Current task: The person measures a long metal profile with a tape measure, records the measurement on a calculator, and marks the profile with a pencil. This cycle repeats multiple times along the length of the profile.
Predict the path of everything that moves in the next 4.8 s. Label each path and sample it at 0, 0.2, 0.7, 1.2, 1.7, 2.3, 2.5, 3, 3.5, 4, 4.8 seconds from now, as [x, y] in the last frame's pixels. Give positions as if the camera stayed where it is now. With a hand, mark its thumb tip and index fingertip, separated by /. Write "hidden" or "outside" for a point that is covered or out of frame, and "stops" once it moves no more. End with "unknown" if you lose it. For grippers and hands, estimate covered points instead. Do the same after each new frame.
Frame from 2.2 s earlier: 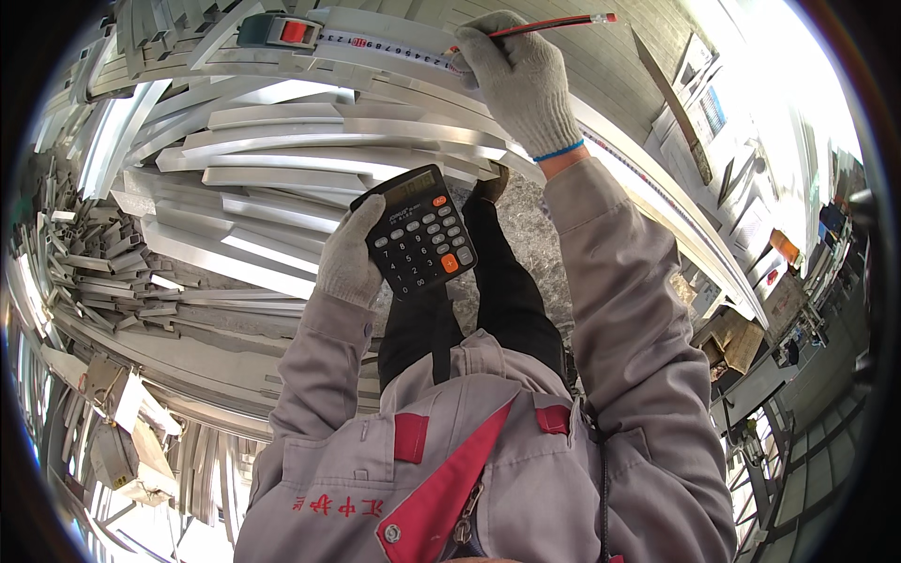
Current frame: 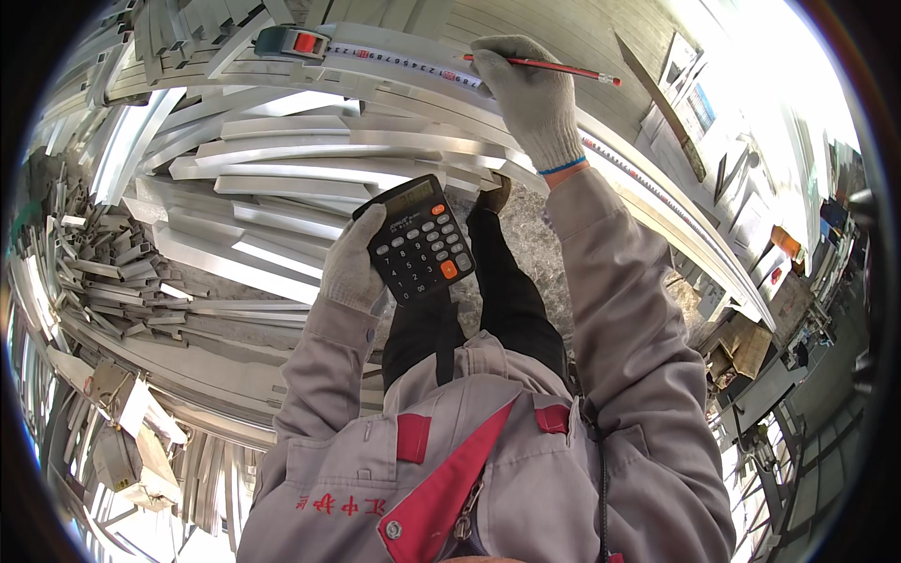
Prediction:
black calculator: [415, 241] [418, 244] [419, 247] [422, 247] [448, 247] [493, 260] [507, 262] [519, 259] [527, 259] [506, 252] [480, 261]
red pencil: [543, 65] [533, 65] [533, 66] [570, 99] [571, 260] [575, 323] [572, 333] [566, 343] [540, 347] [523, 351] [568, 340]
left hand: [376, 207]/[391, 203] [378, 211]/[394, 205] [378, 214]/[395, 208] [379, 213]/[396, 207] [401, 212]/[422, 204] [462, 220]/[490, 208] [474, 222]/[505, 209] [497, 225]/[509, 209] [505, 228]/[512, 214] [478, 220]/[490, 205] [442, 217]/[470, 204]
right hand: [477, 53]/[472, 49] [473, 56]/[469, 51] [475, 57]/[473, 52] [511, 79]/[503, 67] [538, 225]/[531, 213] [550, 304]/[551, 302] [551, 312]/[550, 311] [547, 330]/[545, 333] [524, 338]/[515, 338] [509, 347]/[500, 347] [550, 311]/[546, 319]

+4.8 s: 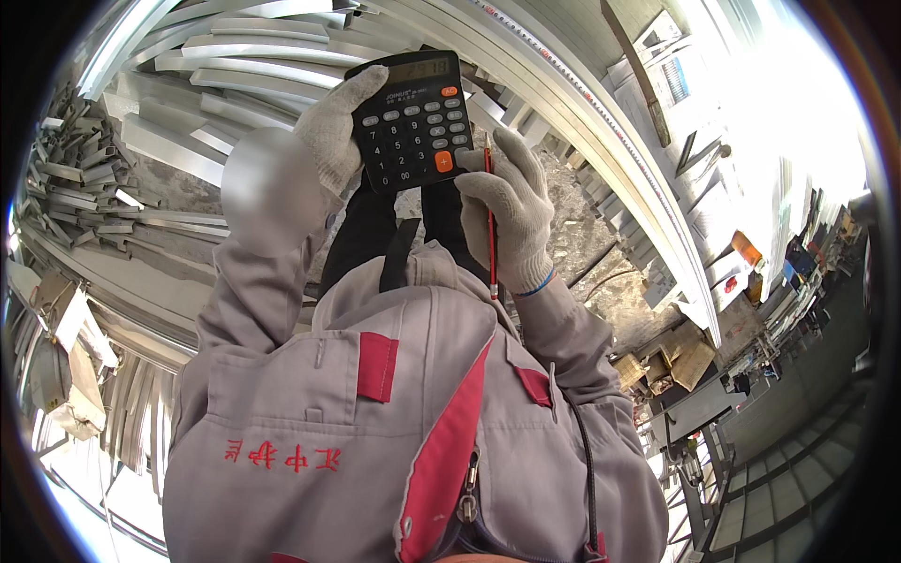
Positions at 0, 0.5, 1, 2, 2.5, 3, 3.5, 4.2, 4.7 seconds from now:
black calculator: [411, 121] [412, 108] [410, 95] [410, 86] [409, 84] [408, 80] [409, 79] [398, 83] [395, 84]
red pencil: [491, 215] [590, 161] [603, 87] [589, 40] [577, 27] [578, 25] [572, 17] outside outside
left hand: [382, 66]/[414, 72] [385, 58]/[433, 64] [379, 48]/[393, 56] [383, 42]/[396, 50] [382, 39]/[394, 48] [381, 36]/[395, 44] [380, 36]/[397, 43] [368, 43]/[385, 50] [369, 45]/[387, 52]
right hand: [476, 186]/[468, 180] [558, 109]/[558, 77] [563, 50]/[563, 41] [546, 20]/[531, 19] [533, 7]/[519, 12] [533, 7]/[518, 13] outside/[514, 7] outside outside

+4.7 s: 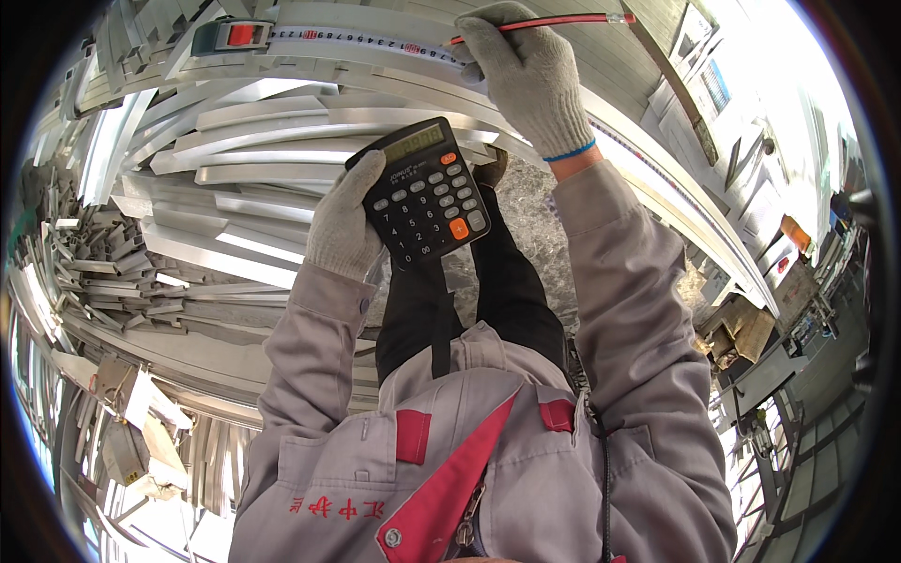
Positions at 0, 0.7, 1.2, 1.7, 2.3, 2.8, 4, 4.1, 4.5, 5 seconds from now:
black calculator: [421, 193] [420, 200] [422, 201] [420, 204] [416, 208] [416, 209] [407, 218] stops
red pencil: [542, 21] [540, 24] [538, 23] [539, 25] [539, 24] [540, 27] [543, 73] [542, 72] [542, 75] [584, 112]
left hand: [376, 155]/[400, 148] [370, 166]/[389, 158] [372, 166]/[392, 159] [372, 171]/[392, 163] [369, 175]/[388, 166] [365, 178]/[385, 170] [361, 184]/[382, 175] stops
right hand: [468, 24]/[464, 35] [467, 25]/[463, 36] [468, 26]/[463, 35] [467, 26]/[465, 35] [468, 26]/[463, 35] [468, 28]/[464, 36] [483, 50]/[479, 41] [483, 50]/[478, 40] [480, 52]/[478, 42] [529, 67]/[516, 50]

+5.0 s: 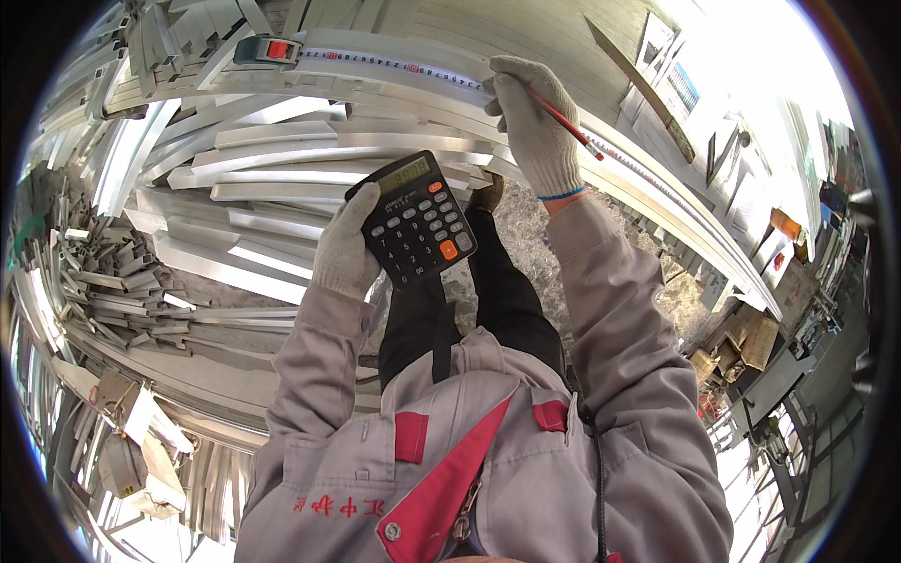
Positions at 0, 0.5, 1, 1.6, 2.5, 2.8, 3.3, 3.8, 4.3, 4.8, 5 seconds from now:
black calculator: [412, 218] [438, 235] [442, 283] [445, 285] [428, 314] [430, 335] [443, 340] [459, 329] [445, 303] [437, 287] [445, 290]
red pencil: [555, 113] [557, 276] [559, 326] [586, 356] [528, 416] [519, 417] [514, 427] [491, 428] [511, 427] [555, 410] [559, 411]
left hand: [369, 186]/[388, 183] [387, 205]/[404, 196] [399, 257]/[413, 240] [376, 269]/[399, 235] [361, 294]/[382, 254] [370, 320]/[386, 273] [397, 324]/[423, 280] [416, 312]/[446, 266] [379, 274]/[414, 236] [375, 261]/[400, 226] [378, 258]/[407, 227]
right hand: [506, 79]/[495, 67] [520, 239]/[509, 227] [527, 318]/[525, 297] [545, 351]/[555, 340] [498, 394]/[496, 418] [492, 398]/[486, 418] [485, 405]/[476, 426] [468, 413]/[455, 436] [481, 403]/[474, 428] [530, 369]/[527, 398] [531, 371]/[529, 398]

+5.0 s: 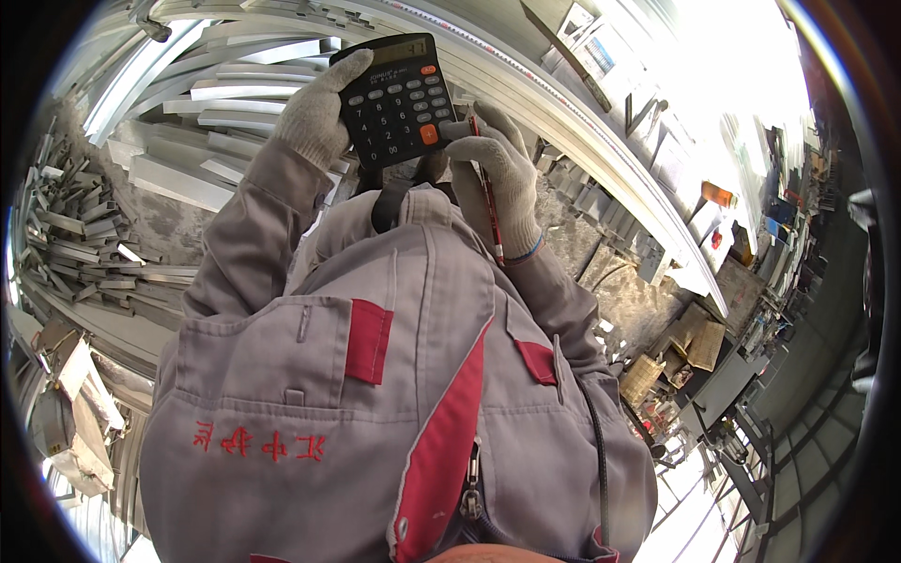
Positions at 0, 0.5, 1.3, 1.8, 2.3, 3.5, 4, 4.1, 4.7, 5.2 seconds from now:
black calculator: [396, 101] [421, 112] [424, 111] [404, 108] [379, 105] [390, 103] [402, 93] [402, 91] [405, 84] [406, 71]
red pencil: [487, 189] [564, 188] [590, 138] [580, 119] [569, 93] [567, 68] [548, 53] [543, 49] [506, 23] [445, 19]
left hand: [361, 55]/[379, 59] [393, 64]/[405, 70] [396, 71]/[402, 77] [380, 69]/[385, 78] [357, 68]/[362, 77] [370, 66]/[377, 74] [382, 58]/[391, 65] [382, 56]/[390, 64] [384, 47]/[389, 56] [395, 38]/[403, 48]
right hand: [459, 150]/[457, 152] [541, 159]/[543, 138] [561, 115]/[559, 105] [547, 102]/[542, 100] [537, 74]/[530, 73] [536, 56]/[527, 58] [516, 44]/[507, 48] [510, 41]/[502, 45] [472, 17]/[466, 26] [453, 11]/[447, 17]

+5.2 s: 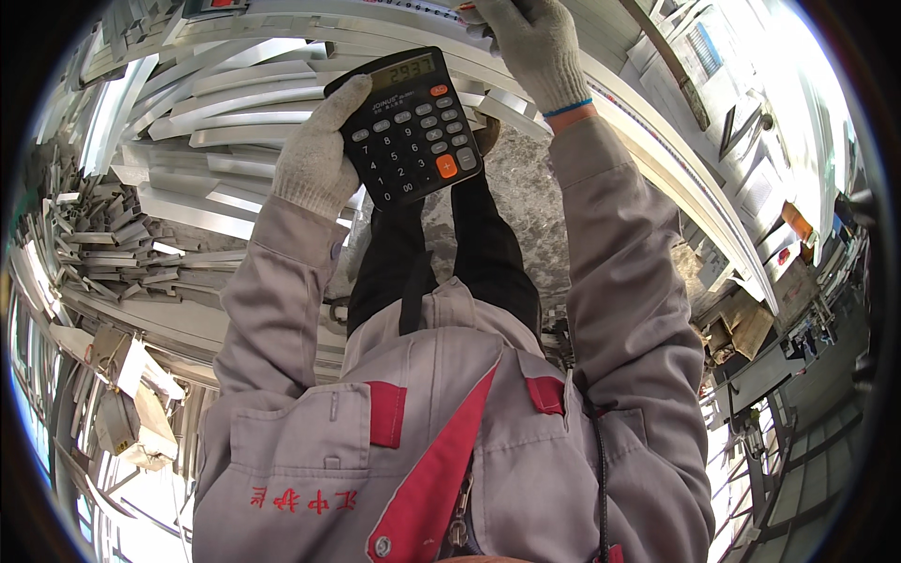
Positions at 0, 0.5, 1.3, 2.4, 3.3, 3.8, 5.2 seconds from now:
black calculator: [407, 128] [410, 126] [413, 132] [417, 144] [427, 170] [424, 176] [420, 183]
red pencil: [466, 6] outside outside outside stops
left hand: [373, 76]/[398, 76] [367, 74]/[405, 75] [374, 85]/[410, 85] [385, 101]/[408, 103] [401, 128]/[410, 131] [402, 134]/[409, 133] [393, 141]/[410, 143]

